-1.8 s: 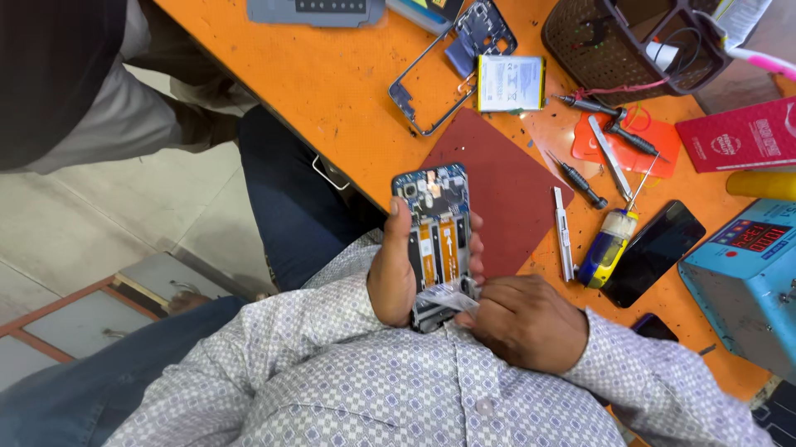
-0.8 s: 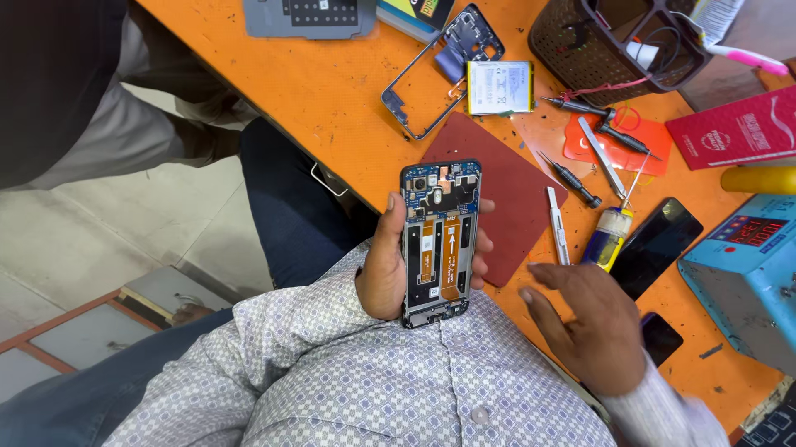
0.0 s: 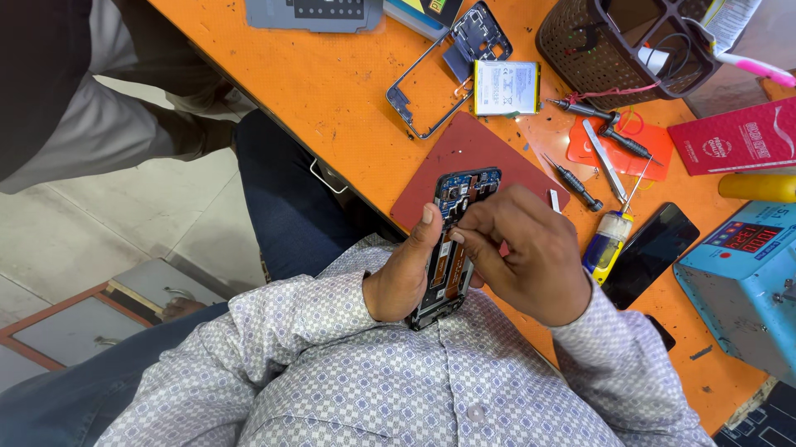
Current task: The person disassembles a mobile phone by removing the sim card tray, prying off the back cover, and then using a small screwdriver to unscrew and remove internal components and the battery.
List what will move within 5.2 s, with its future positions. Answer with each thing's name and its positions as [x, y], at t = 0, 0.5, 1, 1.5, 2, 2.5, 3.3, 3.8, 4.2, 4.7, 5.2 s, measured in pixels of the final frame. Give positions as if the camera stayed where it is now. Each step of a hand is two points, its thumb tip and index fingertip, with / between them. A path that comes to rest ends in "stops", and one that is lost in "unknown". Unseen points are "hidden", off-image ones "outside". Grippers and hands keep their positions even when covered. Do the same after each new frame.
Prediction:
phone chassis with circuit board: [450, 248] [445, 241] [423, 186] [526, 147] [534, 144] [534, 148] [536, 156] [533, 168] [530, 177] [518, 179] [535, 177]
phone display panel: hidden hidden hidden [516, 156] [524, 153] [524, 158] [525, 168] [520, 183] [516, 190] [499, 185] [527, 190]
slim silver utility knife: [555, 202] [555, 202] [550, 205] [574, 184] [583, 181] [582, 182] hidden hidden hidden hidden hidden
left hand: [423, 207]/[489, 230] [414, 195]/[484, 202] [443, 188]/[431, 140] [545, 170]/[516, 110] [548, 163]/[529, 107] [544, 166]/[528, 114] [544, 177]/[529, 127] [539, 195]/[531, 135] [539, 207]/[524, 145] [526, 212]/[536, 177] [532, 198]/[534, 159]
right hand: [460, 238]/[468, 230] [458, 232]/[456, 224] [543, 222]/[555, 208] [575, 205]/[576, 188] [568, 155]/[579, 153] [567, 156]/[574, 156] [564, 174]/[576, 166] [556, 195]/[561, 195] [553, 205]/[550, 218] [551, 210]/[542, 223] [555, 199]/[549, 204]

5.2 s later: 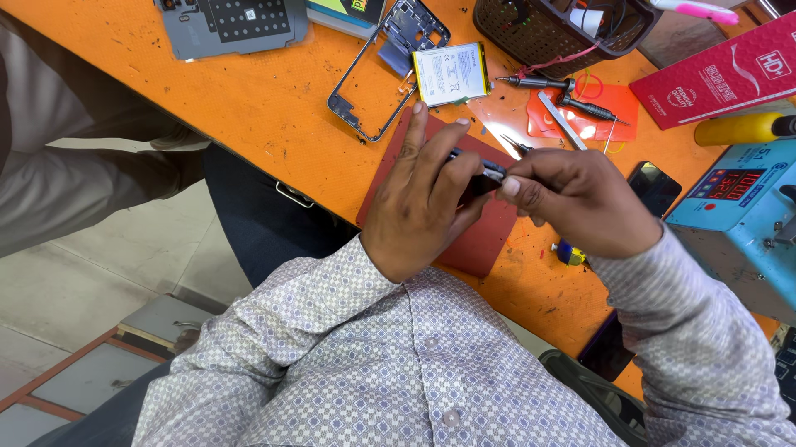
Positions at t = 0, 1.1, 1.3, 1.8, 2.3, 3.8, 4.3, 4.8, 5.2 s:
phone chassis with circuit board: [480, 171] [492, 165] [494, 165] [500, 180] [499, 184] [477, 190] [465, 185] [458, 176] [427, 170]
phone display panel: [475, 186] [483, 176] [486, 176] [490, 190] hidden [470, 204] [455, 198] [448, 188] [398, 182]
left hand: [486, 191]/[471, 156] [489, 187]/[481, 144] [488, 189]/[482, 144] [486, 199]/[485, 158] [489, 197]/[493, 170] [499, 203]/[471, 177] [487, 193]/[454, 172] [477, 182]/[441, 161] [407, 183]/[395, 142]
right hand: [508, 188]/[506, 192] [522, 181]/[524, 160] [522, 180]/[528, 172] [530, 189]/[535, 184] [521, 199]/[524, 207] [483, 220]/[486, 226] [472, 218]/[476, 219] [464, 223]/[464, 220] [489, 207]/[500, 173]

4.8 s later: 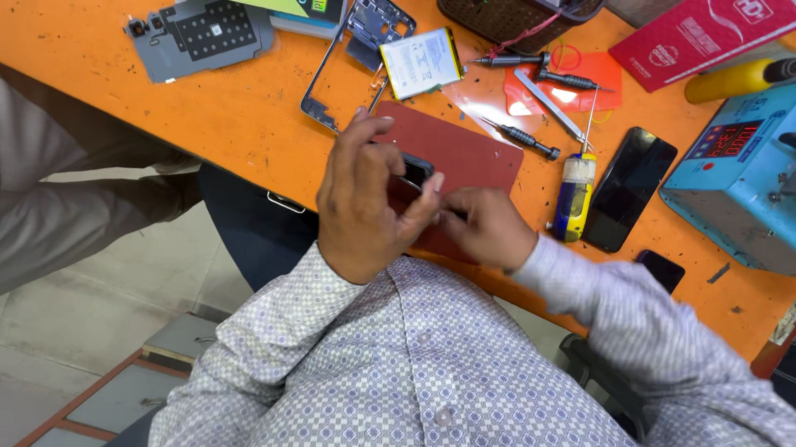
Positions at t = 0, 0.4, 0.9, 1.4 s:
phone chassis with circuit board: [415, 171] [385, 169] [391, 141] [475, 116]
phone display panel: [407, 185] [357, 184] [331, 171] [345, 166]
left hand: [437, 175]/[395, 158] [368, 183]/[347, 144] [283, 132]/[327, 120] [294, 125]/[333, 109]
right hand: [440, 216]/[441, 212] [458, 198]/[466, 162] [421, 158]/[412, 142] [490, 135]/[477, 136]

